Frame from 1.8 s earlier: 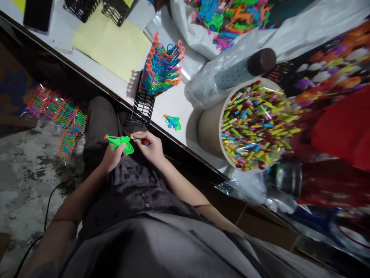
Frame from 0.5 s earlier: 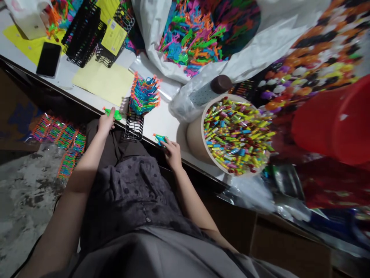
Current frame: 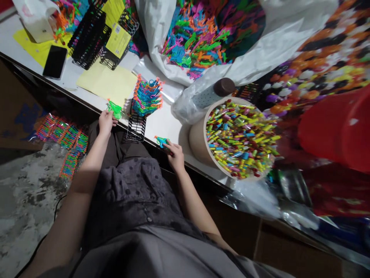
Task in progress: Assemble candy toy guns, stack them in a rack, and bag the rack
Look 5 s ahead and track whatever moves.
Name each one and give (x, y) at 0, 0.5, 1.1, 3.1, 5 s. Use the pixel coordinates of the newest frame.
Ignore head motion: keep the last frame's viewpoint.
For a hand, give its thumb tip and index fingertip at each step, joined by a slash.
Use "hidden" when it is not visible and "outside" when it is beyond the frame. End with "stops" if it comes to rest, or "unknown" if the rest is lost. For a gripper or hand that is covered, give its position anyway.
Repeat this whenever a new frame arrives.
green toy gun: (115, 109) (115, 96) stops
blue toy gun with green trigger: (161, 141) (164, 141) (117, 145) (107, 93) (107, 93)
small candy stick: hidden hidden (142, 147) (120, 90) (120, 90)
left hand: (112, 111)/(112, 114) (116, 108)/(116, 110) (120, 140)/(115, 141) (100, 96)/(84, 84) (89, 124)/(81, 118)
right hand: (166, 150)/(161, 144) (167, 147)/(168, 141) (140, 148)/(140, 146) (240, 123)/(242, 114) (206, 31)/(218, 45)

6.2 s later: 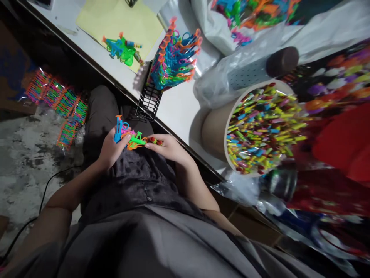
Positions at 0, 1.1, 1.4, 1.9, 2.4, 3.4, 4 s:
orange toy gun with green trigger: (136, 141) (138, 131) (139, 135) (137, 135) (135, 132) (124, 138) (115, 88)
blue toy gun with pink trigger: (121, 130) (126, 126) (126, 128) (127, 130) (123, 128) (123, 131) (101, 128)
few wrapped candy sticks: (155, 141) (159, 124) (158, 129) (157, 139) (157, 135) (143, 145) (136, 100)
left hand: (131, 135)/(128, 130) (138, 133)/(133, 125) (136, 131)/(132, 126) (141, 135)/(138, 132) (140, 136)/(131, 129) (130, 138)/(125, 130) (104, 126)/(100, 123)
right hand: (144, 146)/(142, 144) (148, 125)/(148, 125) (147, 131)/(146, 133) (148, 141)/(141, 137) (148, 138)/(145, 130) (137, 145)/(132, 138) (126, 95)/(123, 90)

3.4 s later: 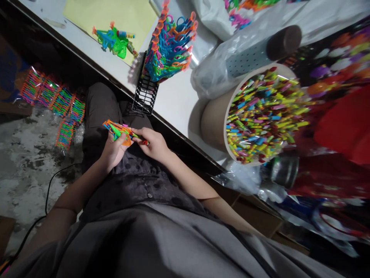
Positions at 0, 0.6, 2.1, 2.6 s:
orange toy gun with green trigger: (120, 134) (106, 82) (109, 27) (109, 27)
blue toy gun with pink trigger: (119, 127) (97, 125) (115, 123) (118, 126)
few wrapped candy sticks: (140, 140) (130, 94) (131, 120) (131, 122)
left hand: (126, 134)/(121, 126) (99, 123)/(95, 121) (118, 121)/(117, 118) (122, 124)/(120, 120)
right hand: (134, 140)/(129, 133) (119, 89)/(116, 84) (130, 121)/(129, 119) (132, 123)/(124, 121)

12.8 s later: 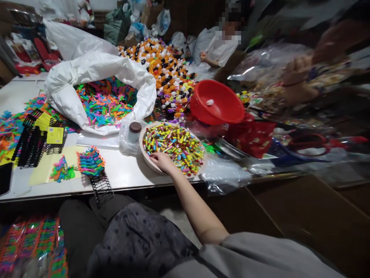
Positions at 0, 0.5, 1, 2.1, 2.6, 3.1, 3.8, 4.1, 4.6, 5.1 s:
blue toy gun with pink trigger: hidden hidden hidden hidden hidden hidden (82, 205) (74, 231) (94, 223) (72, 246)
few wrapped candy sticks: hidden (159, 159) (164, 159) hidden hidden hidden hidden hidden hidden (99, 229)
right hand: (149, 157)/(149, 158) (153, 160)/(153, 160) (159, 160)/(158, 157) (117, 106)/(113, 101) (121, 109)/(119, 106) (119, 92)/(119, 93) (95, 222)/(88, 214) (103, 219)/(89, 215) (95, 238)/(92, 228) (102, 234)/(88, 229)

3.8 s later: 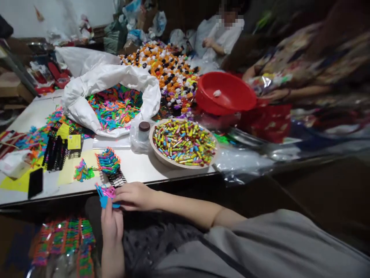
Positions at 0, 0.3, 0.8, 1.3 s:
blue toy gun with pink trigger: (107, 195) (102, 219) (118, 213) (102, 231)
left hand: (106, 199)/(111, 187) (106, 217)/(107, 214) (104, 223)/(110, 205) (103, 220)/(100, 210)
right hand: (120, 208)/(113, 202) (125, 207)/(114, 204) (120, 225)/(116, 218) (126, 221)/(113, 217)

